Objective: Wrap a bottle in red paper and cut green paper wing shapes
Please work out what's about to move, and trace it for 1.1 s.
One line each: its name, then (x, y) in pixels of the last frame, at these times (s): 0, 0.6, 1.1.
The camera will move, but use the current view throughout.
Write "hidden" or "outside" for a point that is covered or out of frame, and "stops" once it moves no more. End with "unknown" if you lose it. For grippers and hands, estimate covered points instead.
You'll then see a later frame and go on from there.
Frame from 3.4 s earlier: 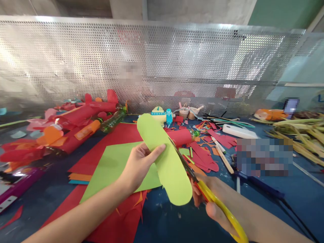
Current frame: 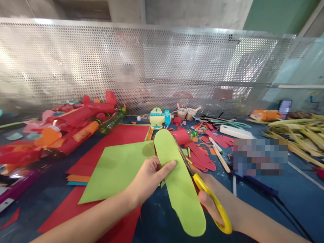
green paper wing cutout: (179, 179) (179, 178) (176, 166)
yellow-handled scissors: hidden (197, 178) (195, 154)

